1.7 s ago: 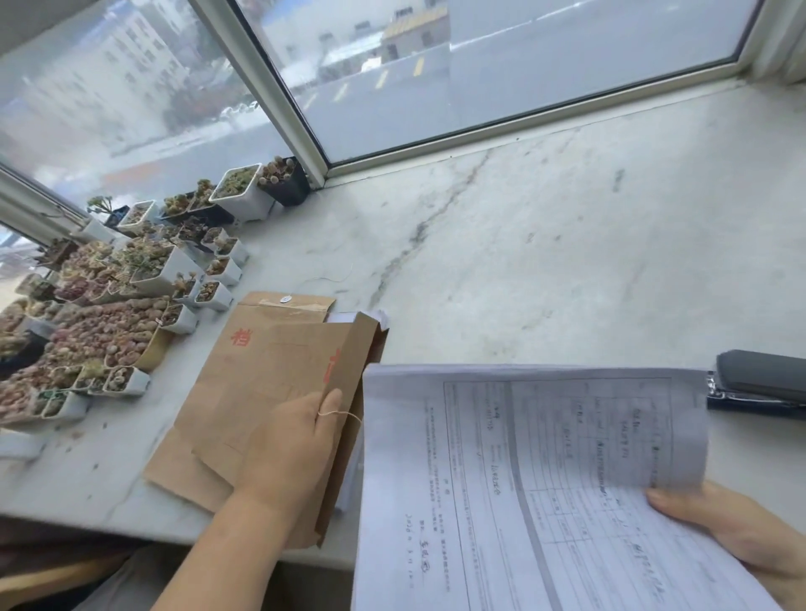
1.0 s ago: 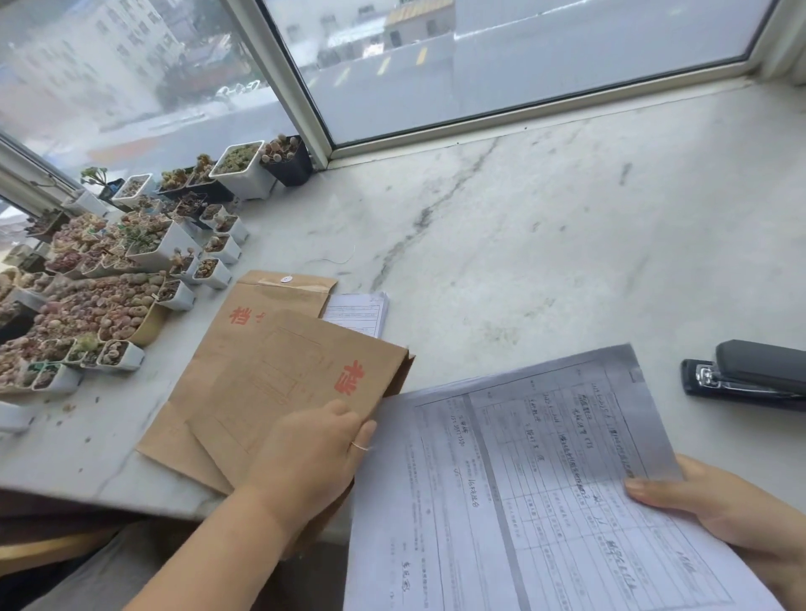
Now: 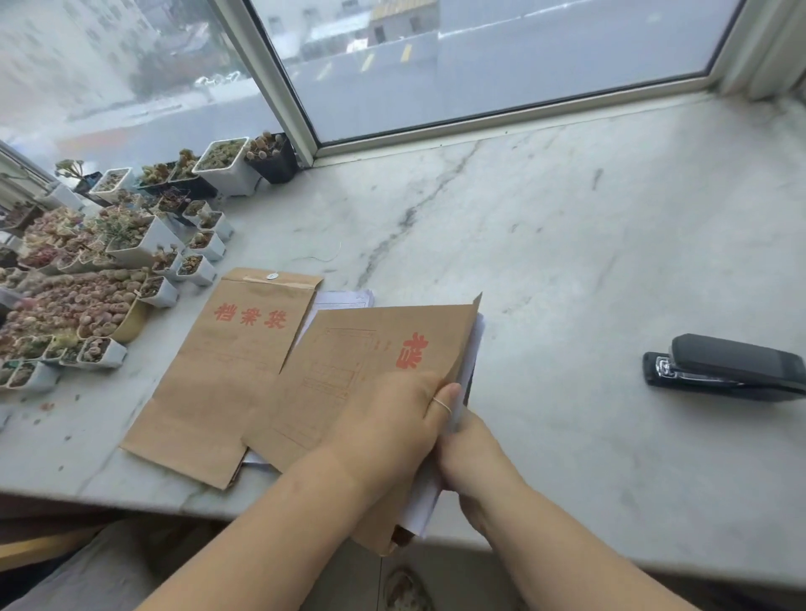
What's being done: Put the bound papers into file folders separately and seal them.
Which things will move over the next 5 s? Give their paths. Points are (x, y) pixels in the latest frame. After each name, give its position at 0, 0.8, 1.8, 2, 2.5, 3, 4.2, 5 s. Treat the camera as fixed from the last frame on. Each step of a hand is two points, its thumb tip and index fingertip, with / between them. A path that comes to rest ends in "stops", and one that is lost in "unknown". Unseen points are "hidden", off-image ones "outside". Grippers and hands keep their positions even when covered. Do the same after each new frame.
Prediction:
brown paper file envelope: (359, 397) (506, 302) (493, 371) (510, 380) (515, 381) (510, 386) (472, 274) (509, 388)
left hand: (456, 381)/(438, 417) (309, 226)/(355, 247) (415, 351)/(437, 360) (385, 381)/(381, 336) (402, 392)/(395, 395) (418, 387)/(423, 391) (376, 289)/(378, 285) (451, 437)/(445, 421)
right hand: (415, 401)/(399, 403) (430, 359)/(418, 285) unknown

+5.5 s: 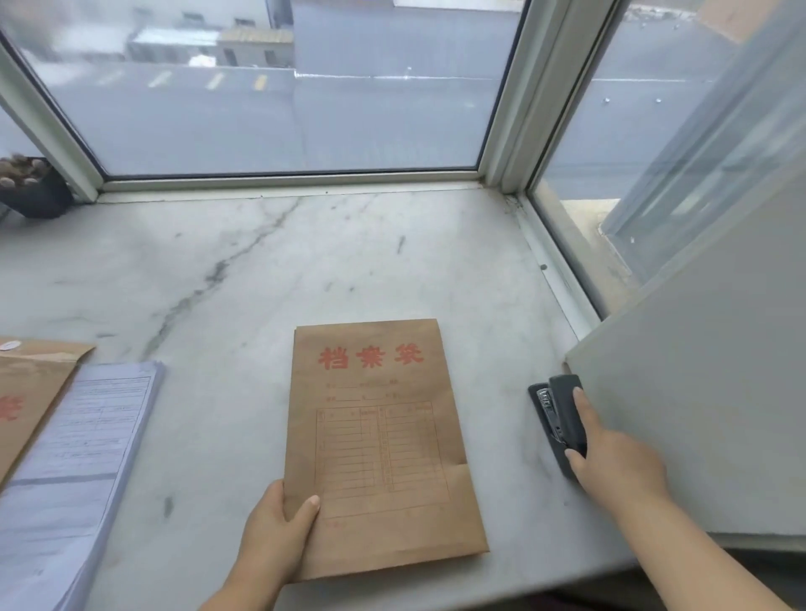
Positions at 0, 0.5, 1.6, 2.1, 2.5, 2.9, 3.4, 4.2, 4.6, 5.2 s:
brown paper file envelope: (380, 438) (418, 426) (406, 404) stops
brown paper file envelope: (25, 403) (25, 403) (25, 403) (25, 403) outside outside outside outside outside (2, 451)
stapled white paper forms: (63, 485) (63, 485) (69, 482) (58, 490) (133, 461) (325, 440) (333, 453) (210, 519) (204, 515) (216, 539)
black stapler: (560, 422) (579, 438) hidden hidden hidden hidden hidden hidden hidden hidden
left hand: (313, 497)/(304, 485) (302, 490)/(274, 455) outside/(8, 505) outside outside outside (64, 543)/(105, 481) (1, 502)/outside outside/(17, 505) (99, 543)/(128, 495)
right hand: (571, 437)/(585, 379) (449, 518)/(437, 462) (95, 444)/(102, 451) (60, 497)/(55, 492) (175, 457)/(166, 456) (356, 439)/(353, 437) (362, 455)/(363, 440) (242, 501)/(246, 481) (215, 502)/(231, 480) (207, 473)/(200, 470)

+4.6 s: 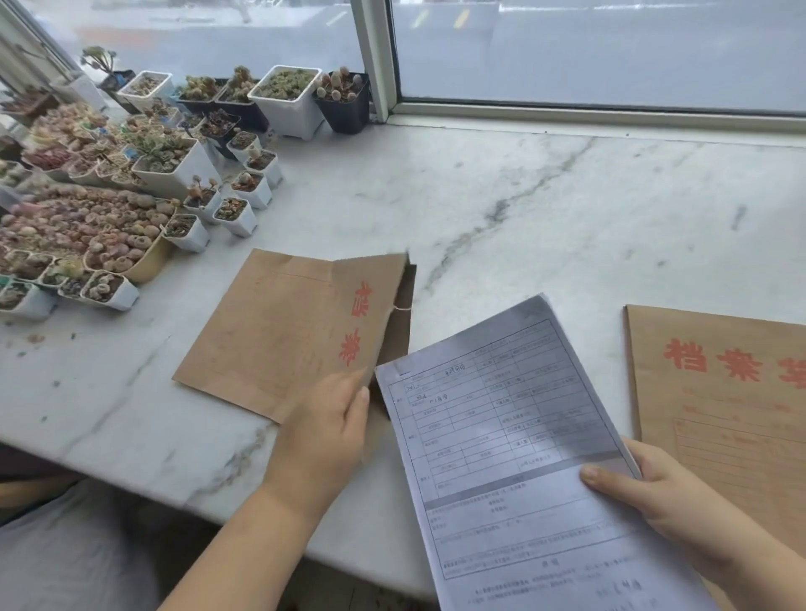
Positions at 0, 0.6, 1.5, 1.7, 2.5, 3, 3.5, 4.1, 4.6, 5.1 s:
brown paper file envelope: (300, 338) (391, 351) (395, 332) (423, 291) (451, 427) (449, 430) (431, 426) (421, 426) (457, 434) (453, 430)
stapled white paper forms: (529, 481) (540, 513) (514, 350) hidden hidden hidden hidden hidden hidden hidden
left hand: (364, 386)/(373, 400) (424, 460)/(449, 425) (480, 379)/(505, 364) (514, 331)/(551, 354) (302, 440)/(323, 441) (314, 390)/(320, 374) (238, 384)/(246, 387) (292, 392)/(294, 376) (373, 406)/(377, 426) (375, 399)/(372, 417)
right hand: (567, 482)/(554, 454) (537, 438)/(521, 429) (488, 363)/(466, 334) (488, 299)/(444, 297) (392, 494)/(379, 459) (377, 552)/(381, 460) (378, 470)/(380, 453) (364, 388)/(348, 407) (435, 405)/(448, 427) (432, 385)/(448, 408)

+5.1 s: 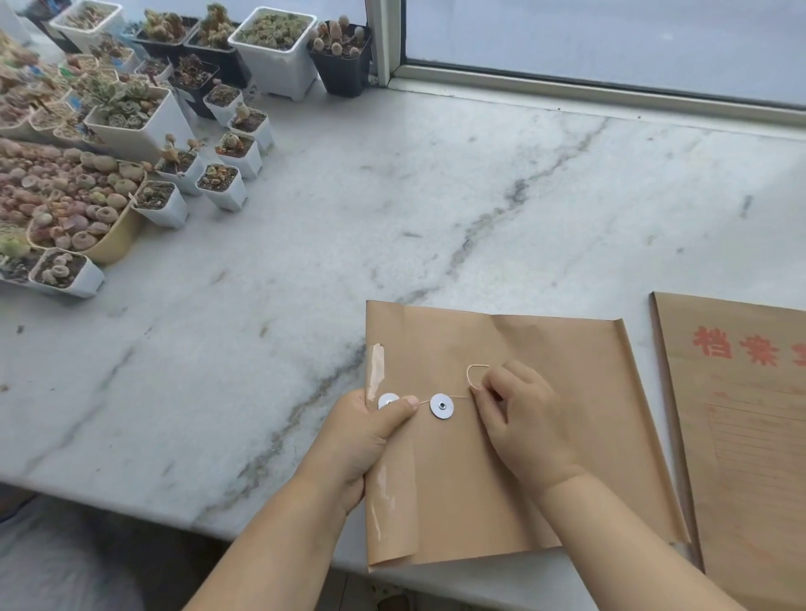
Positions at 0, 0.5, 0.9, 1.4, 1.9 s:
brown paper file envelope: (516, 431) (524, 433) (498, 405) (714, 318) (770, 435)
left hand: (425, 400)/(413, 417) (435, 381)/(454, 401) (418, 345)/(440, 354) (587, 287)/(498, 218) (670, 409)/(662, 387)
right hand: (482, 381)/(498, 405) (422, 343)/(441, 375) (584, 493)/(568, 368) outside outside

